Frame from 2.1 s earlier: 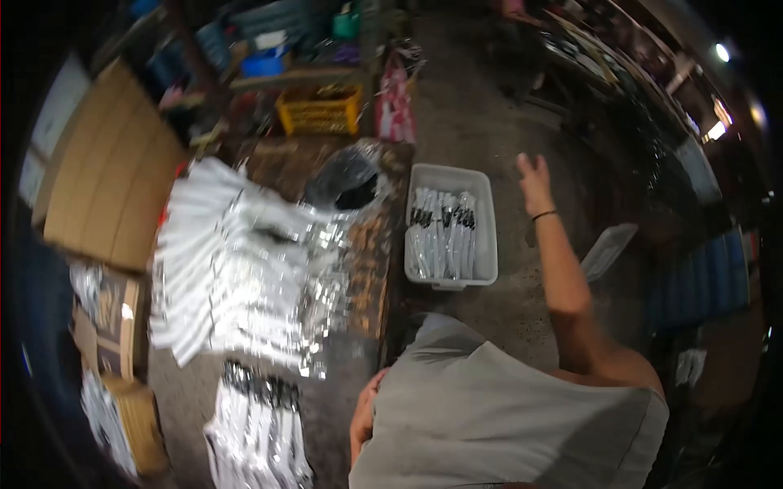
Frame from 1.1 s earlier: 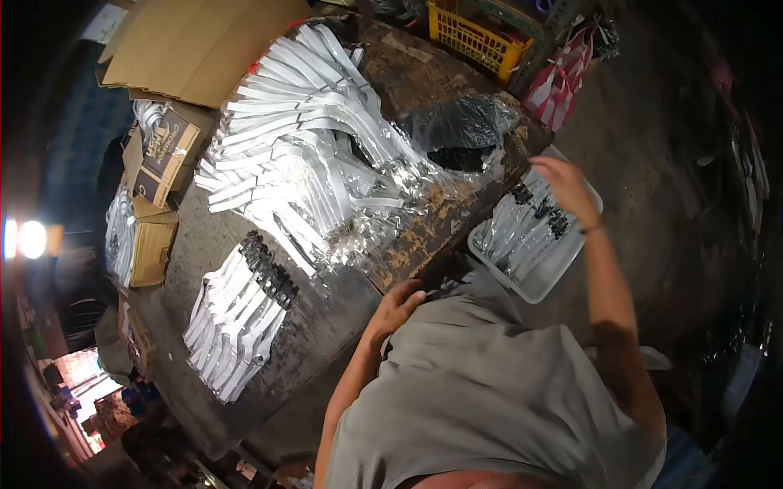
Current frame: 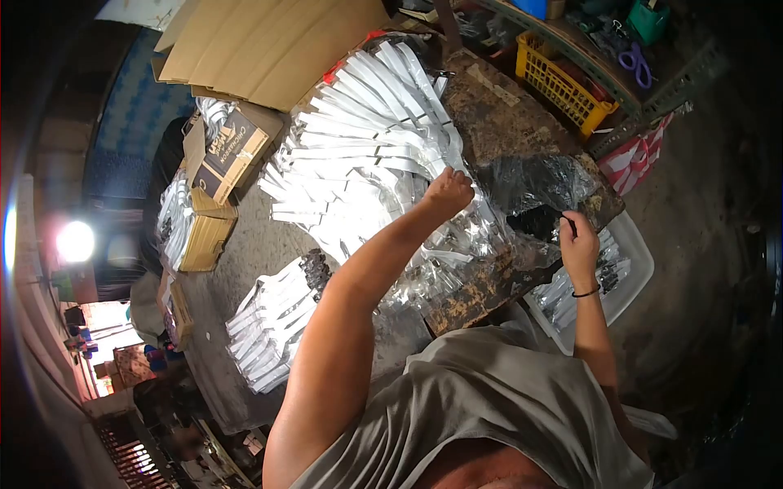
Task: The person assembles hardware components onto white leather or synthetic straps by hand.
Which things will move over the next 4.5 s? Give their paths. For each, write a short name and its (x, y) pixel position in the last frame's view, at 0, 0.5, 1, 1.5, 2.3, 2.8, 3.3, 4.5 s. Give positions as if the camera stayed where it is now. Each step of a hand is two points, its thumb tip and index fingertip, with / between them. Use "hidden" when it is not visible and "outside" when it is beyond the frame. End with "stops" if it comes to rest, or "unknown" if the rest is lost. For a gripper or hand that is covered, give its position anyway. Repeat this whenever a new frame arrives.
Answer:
white strap in clear plastic sleeve: (398, 137) (409, 152) (338, 230) (292, 262) (280, 255) (276, 273) (282, 273) (295, 265)
black plastic hanger tag: (568, 225) (549, 224) (475, 231) (366, 322) (324, 297) (292, 277) (322, 259) (346, 254)
left hand: (458, 198)/(461, 195) (380, 153)/(372, 148) (351, 296)/(341, 285) (299, 308)/(299, 283) (333, 305)/(343, 303) (353, 319)/(347, 300) (348, 304)/(354, 290) (358, 294)/(368, 283)
right hand: (565, 221)/(567, 213) (560, 234)/(557, 213) (477, 267)/(472, 255) (352, 327)/(358, 321) (355, 304)/(363, 300) (307, 298)/(316, 292) (332, 284)/(338, 275) (354, 288)/(357, 277)

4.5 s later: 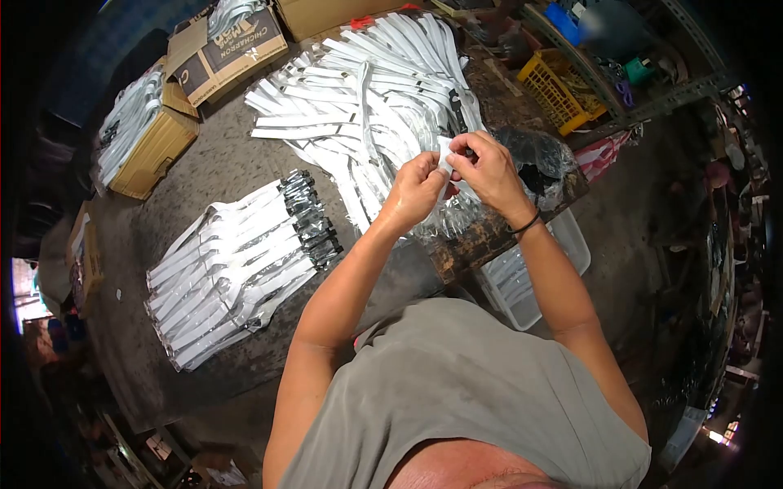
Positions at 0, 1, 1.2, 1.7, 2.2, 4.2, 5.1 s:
white strap in clear plastic sleeve: (366, 128) (369, 125) (370, 125) (367, 121) (372, 118) (403, 146) (400, 158)
black plastic hanger tag: (460, 120) (456, 124) (453, 120) (491, 139) (495, 154) (443, 199) (448, 181)
left hand: (445, 172)/(453, 164) (441, 178)/(453, 169) (442, 177)/(455, 160) (441, 161)/(439, 147) (459, 174)/(459, 144) (431, 213)/(433, 226) (436, 208)/(446, 208)
right hand: (452, 158)/(455, 150) (460, 157)/(457, 151) (473, 146)/(467, 141) (511, 156)/(507, 145) (516, 167)/(512, 160) unknown

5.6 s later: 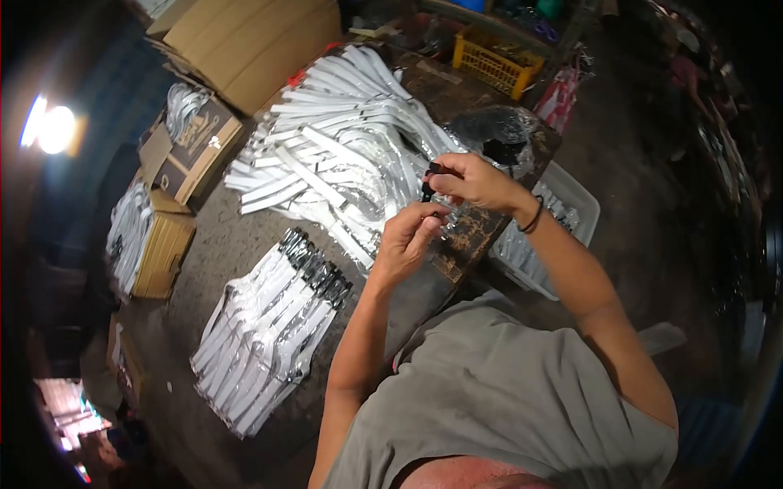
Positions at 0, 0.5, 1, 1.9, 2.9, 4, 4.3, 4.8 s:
white strap in clear plastic sleeve: (328, 192) (343, 169) (349, 168) (366, 135) (369, 136) (362, 147) (361, 145) (375, 145)
black plastic hanger tag: (434, 177) (468, 112) (483, 104) (491, 93) (502, 97) (499, 118) (502, 115) (560, 93)
left hand: (434, 218)/(444, 215) (430, 172)/(434, 177) (443, 168)/(445, 180) (447, 176)/(439, 167) (459, 177)/(449, 167) (455, 178)/(452, 163) (462, 176)/(458, 157) (463, 183)/(441, 136)
right hand: (430, 183)/(432, 185) (433, 158)/(447, 164) (444, 152)/(459, 159) (444, 138)/(460, 150) (453, 143)/(469, 152) (473, 154)/(479, 173) (477, 151)/(480, 173) (493, 137)/(492, 152)

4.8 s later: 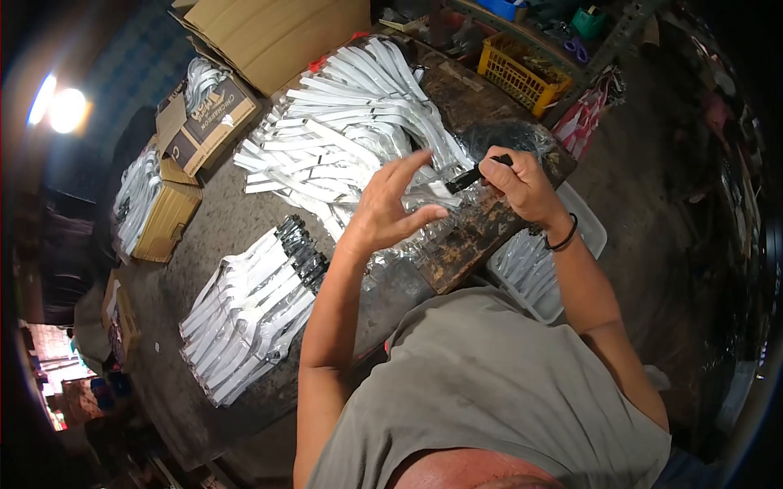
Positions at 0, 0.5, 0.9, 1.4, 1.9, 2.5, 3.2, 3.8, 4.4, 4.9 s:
white strap in clear plastic sleeve: (357, 159) (355, 220) (394, 211) (542, 232) (417, 213) (256, 305) stops
black plastic hanger tag: (476, 175) (587, 154) (600, 123) hidden hidden (173, 336) (160, 327) hidden hidden hidden
left hand: (445, 207)/(429, 155) (474, 170)/(472, 172) (518, 211)/(506, 194) (526, 325)/(555, 287) (347, 372)/(360, 356) (193, 368)/(189, 361) (171, 379)/(177, 377) (162, 450)/(174, 455) (135, 446)/(137, 446) (182, 384)/(191, 380)
right hand: (482, 164)/(481, 178) (483, 138)/(488, 136) (564, 115)/(566, 108) (631, 3)/(635, 2) outside (286, 239)/(291, 231) (311, 258)/(318, 246) (412, 280)/(414, 275) (652, 187)/(651, 174) (372, 253)/(375, 241)

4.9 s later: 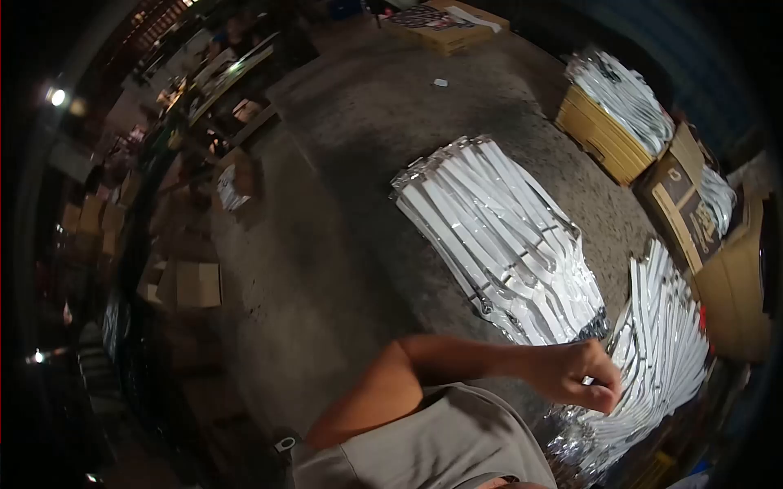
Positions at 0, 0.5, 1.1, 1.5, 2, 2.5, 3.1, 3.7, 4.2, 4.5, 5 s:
left hand: (607, 402)/(601, 405) (557, 385)/(559, 386) (406, 377)/(459, 420) (535, 287)/(557, 256) (393, 250)/(372, 239) (403, 261)/(376, 266) (416, 270)/(384, 268) stops
right hand: (584, 441)/(589, 437) (580, 437)/(586, 434) (575, 438)/(581, 436) (583, 430)/(590, 428) (634, 397)/(640, 391) (582, 440)/(589, 441) (620, 377)/(612, 382) (584, 283)/(582, 281) (570, 285)/(574, 284) (580, 279)/(576, 281) (608, 274)/(602, 276)

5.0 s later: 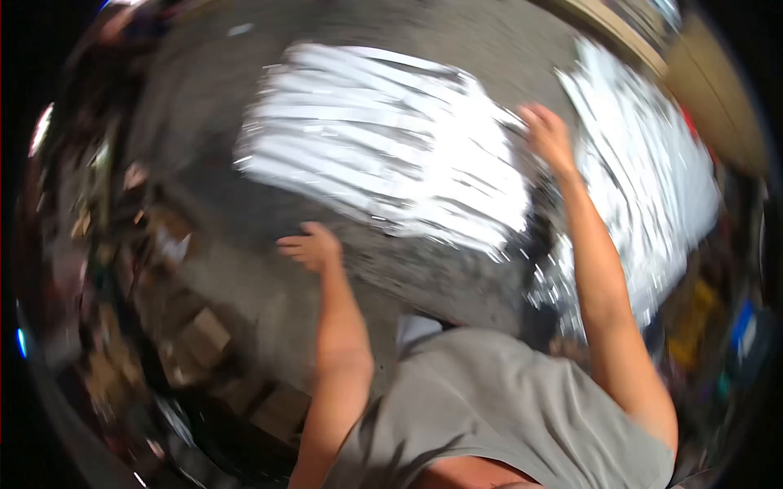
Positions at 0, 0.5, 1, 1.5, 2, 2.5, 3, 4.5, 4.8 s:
left hand: (306, 226)/(280, 244) (303, 228)/(278, 245) (303, 230)/(276, 243) (311, 223)/(281, 238) (311, 215)/(280, 237) (310, 218)/(279, 237) (325, 265)/(316, 263) (625, 306)/(626, 301) (643, 317)/(641, 311)
right hand: (525, 112)/(521, 116) (451, 215)/(458, 229) (392, 347)/(405, 340) (484, 235)/(520, 200) (469, 196)/(494, 162) (448, 312)/(447, 296) (523, 399)/(523, 398) (655, 393)/(661, 382) (679, 365)/(680, 357)

